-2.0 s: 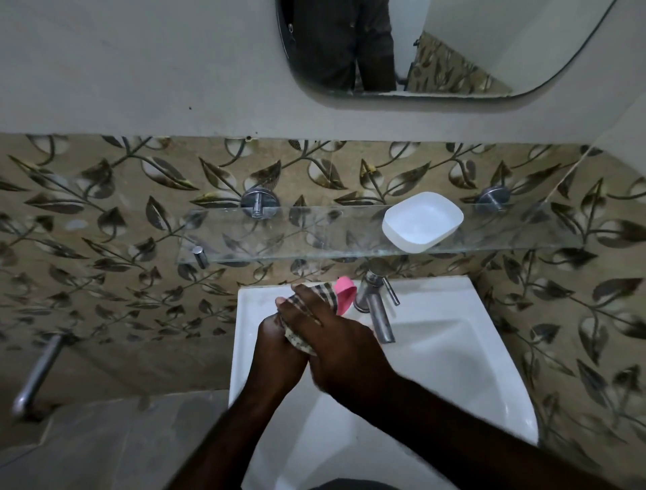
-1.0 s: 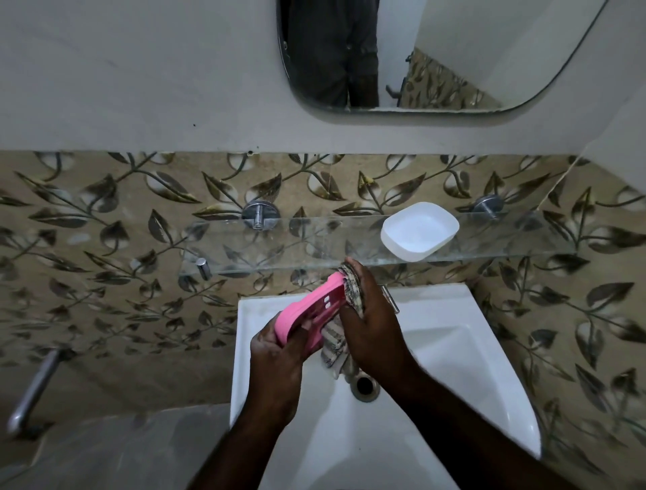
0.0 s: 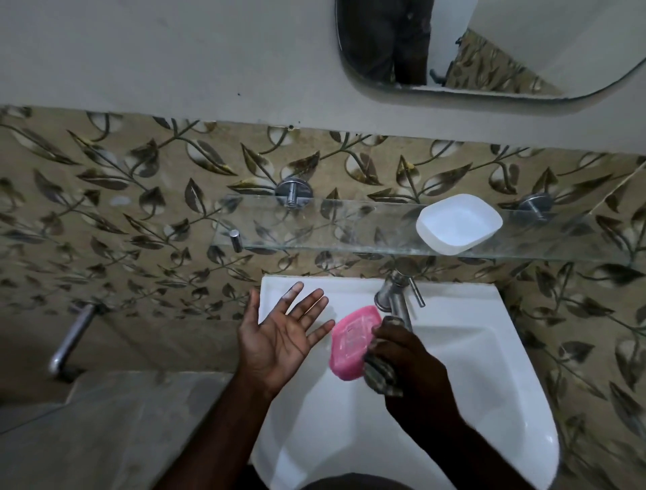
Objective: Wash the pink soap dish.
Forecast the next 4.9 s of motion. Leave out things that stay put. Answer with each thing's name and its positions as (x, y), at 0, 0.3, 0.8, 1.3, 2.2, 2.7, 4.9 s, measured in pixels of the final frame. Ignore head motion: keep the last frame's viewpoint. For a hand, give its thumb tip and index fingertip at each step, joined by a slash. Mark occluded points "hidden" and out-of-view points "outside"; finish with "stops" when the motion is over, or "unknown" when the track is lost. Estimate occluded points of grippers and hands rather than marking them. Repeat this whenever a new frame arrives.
pink soap dish: (355, 343) (344, 353) (321, 307) stops
checked cloth: (381, 370) (367, 372) (330, 322) (347, 351) (313, 321) (341, 293) (328, 316)
left hand: (261, 285)/(307, 282) (268, 278)/(303, 281) (286, 286)/(288, 280) (282, 293)/(289, 292) (289, 298)/(339, 308) (296, 296)/(346, 300) (336, 301)/(367, 304)
right hand: (369, 360)/(371, 342) (357, 371)/(355, 349) (341, 332)/(331, 308) (351, 324)/(344, 318) (331, 335)/(318, 308) (347, 296)/(343, 289) (346, 332)/(327, 298)

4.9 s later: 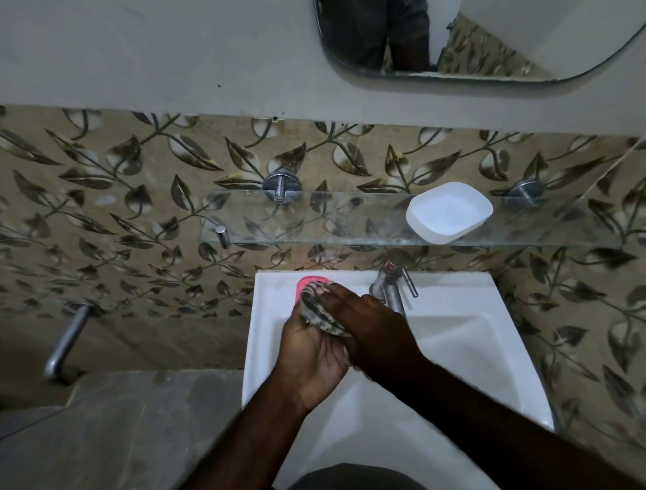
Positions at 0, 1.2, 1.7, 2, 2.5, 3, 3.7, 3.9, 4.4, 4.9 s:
pink soap dish: (313, 297) (313, 297) (315, 313) (307, 320) (298, 318) (312, 318) (313, 314) (324, 306) (337, 307) (343, 279)
checked cloth: (320, 310) (339, 333) (349, 338) (344, 349) (363, 308) (304, 312) (315, 284) (333, 263) (349, 275) (336, 281)
left hand: (327, 294)/(358, 296) (301, 316)/(303, 311) (304, 314)/(302, 298) (285, 298)/(313, 308) (281, 288)/(322, 295) (297, 286)/(333, 296) (315, 268)/(345, 271) (314, 258)/(344, 261) (327, 256)/(357, 265) (319, 238)/(362, 254)
right hand: (338, 325)/(318, 292) (344, 324)/(340, 325) (343, 327)/(341, 331) (339, 331)/(340, 339) (352, 289)/(363, 302) (319, 333)/(297, 298) (327, 305)/(307, 274) (340, 273)/(329, 244) (347, 286)/(337, 254) (340, 294)/(324, 261)

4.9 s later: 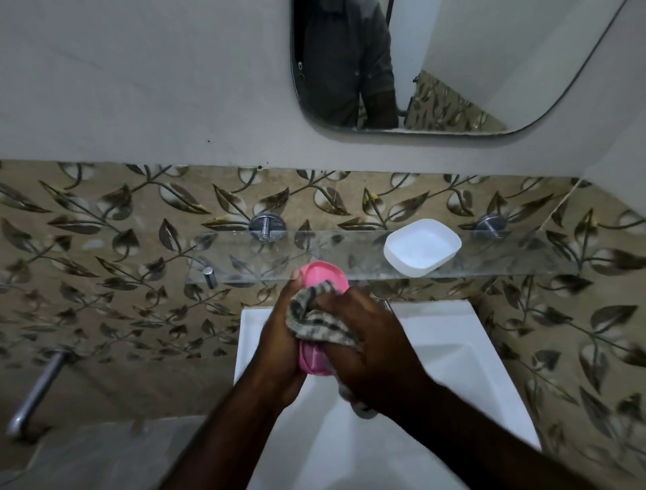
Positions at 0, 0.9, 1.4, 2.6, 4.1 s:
pink soap dish: (323, 317) (323, 297) (305, 285) (312, 268) (346, 246)
checked cloth: (319, 317) (387, 307) (301, 353) (319, 318) (357, 353)
left hand: (302, 277)/(343, 290) (288, 264)/(337, 264) (275, 249)/(319, 259) (282, 241)/(328, 259) (360, 234)/(357, 190)
right hand: (323, 330)/(307, 298) (383, 284)/(371, 268) (309, 364)/(280, 363) (313, 322)/(299, 285) (349, 301)/(346, 306)

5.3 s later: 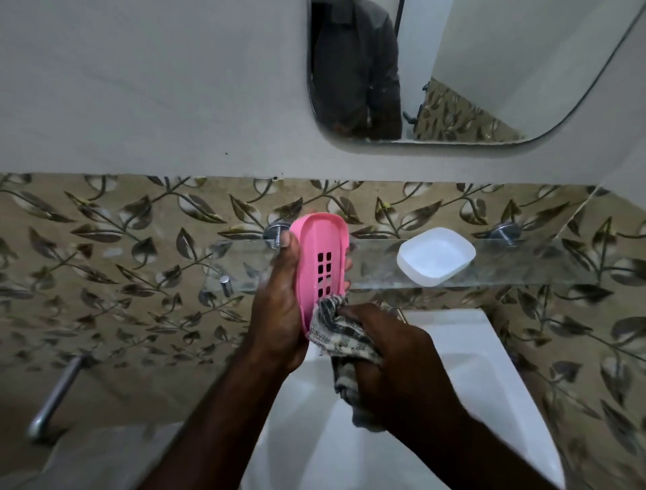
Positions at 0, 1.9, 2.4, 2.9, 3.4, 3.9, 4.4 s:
pink soap dish: (321, 271) hidden (317, 276) (334, 289) (338, 281) (318, 271) (315, 280)
checked cloth: (342, 348) (330, 342) (402, 289) (348, 255) (380, 271) (392, 278) (399, 281)
right hand: (352, 344)/(325, 323) (336, 340)/(315, 307) (392, 262)/(384, 248) (369, 256)/(343, 219) (375, 269)/(362, 236) (395, 262)/(381, 231) (404, 276)/(385, 250)

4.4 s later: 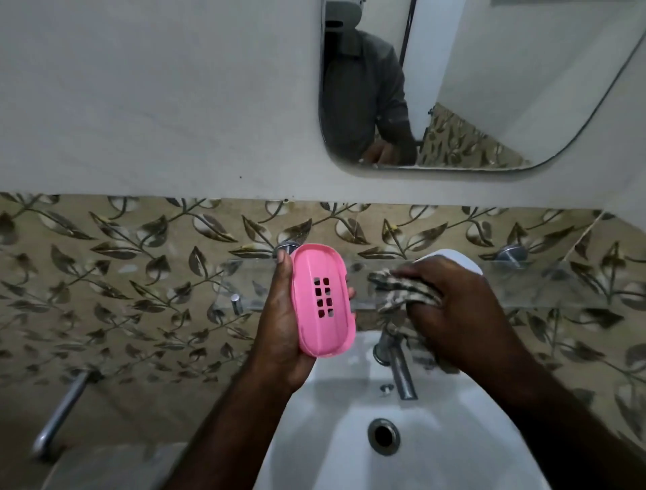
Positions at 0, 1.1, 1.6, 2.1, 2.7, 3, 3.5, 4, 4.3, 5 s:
pink soap dish: (323, 300) (352, 320) (353, 321) (343, 300) (330, 293) (336, 310) (331, 313) (325, 285) (320, 291) (333, 343)
checked cloth: (406, 303) (368, 282) (400, 312) (377, 386) (414, 305) (341, 277) (350, 279) (355, 361) (355, 319) (364, 300)
left hand: (284, 257)/(336, 266) (345, 258)/(363, 266) (349, 269)/(370, 282) (348, 267)/(357, 260) (296, 255)/(347, 262) (320, 257)/(351, 263) (331, 251)/(355, 263) (319, 252)/(334, 256) (312, 248)/(346, 261) (339, 288)/(357, 307)
right hand: (410, 298)/(392, 272) (381, 289)/(358, 250) (393, 285)/(377, 266) (350, 335)/(352, 352) (408, 287)/(400, 272) (359, 291)/(333, 249) (351, 278)/(328, 241) (337, 320)/(350, 340) (348, 289)/(331, 284) (352, 297)/(335, 266)

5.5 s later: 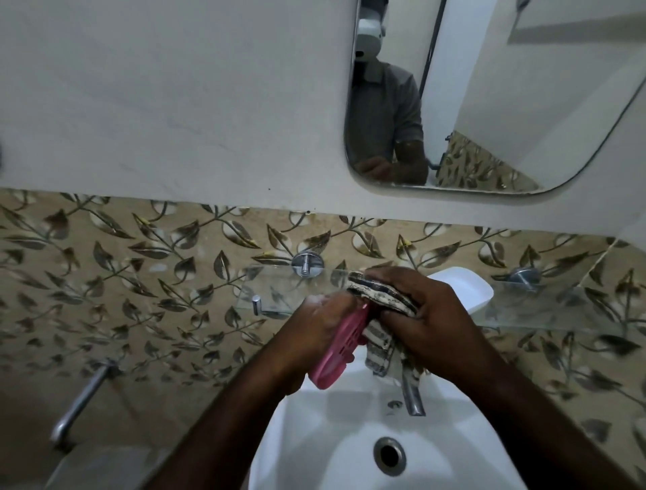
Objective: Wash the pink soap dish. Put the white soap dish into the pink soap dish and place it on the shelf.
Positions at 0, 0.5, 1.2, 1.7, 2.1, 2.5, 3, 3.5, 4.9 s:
pink soap dish: (342, 341) (357, 318) (361, 307) (336, 324) (359, 312) (342, 313) (332, 296) (324, 281) (336, 267)
checked cloth: (383, 311) (390, 306) (389, 332) (369, 312) (386, 321) (367, 298) (380, 289) (402, 347) (379, 297)
white soap dish: (460, 292) (460, 292) (460, 292) (460, 292) (460, 292) (460, 292) (460, 292) (460, 292) (406, 270)
left hand: (363, 290)/(366, 316) (367, 327)/(373, 316) (367, 314)/(367, 306) (363, 306)/(364, 303) (367, 329)/(377, 285) (366, 324)/(370, 316) unknown
right hand: (377, 305)/(357, 271) (390, 299)/(376, 269) (382, 307)/(370, 272) (365, 303)/(344, 263) (385, 289)/(375, 272) (356, 323)/(333, 288) (374, 290)/(359, 259) (401, 330)/(377, 299) (409, 257)/(390, 248)

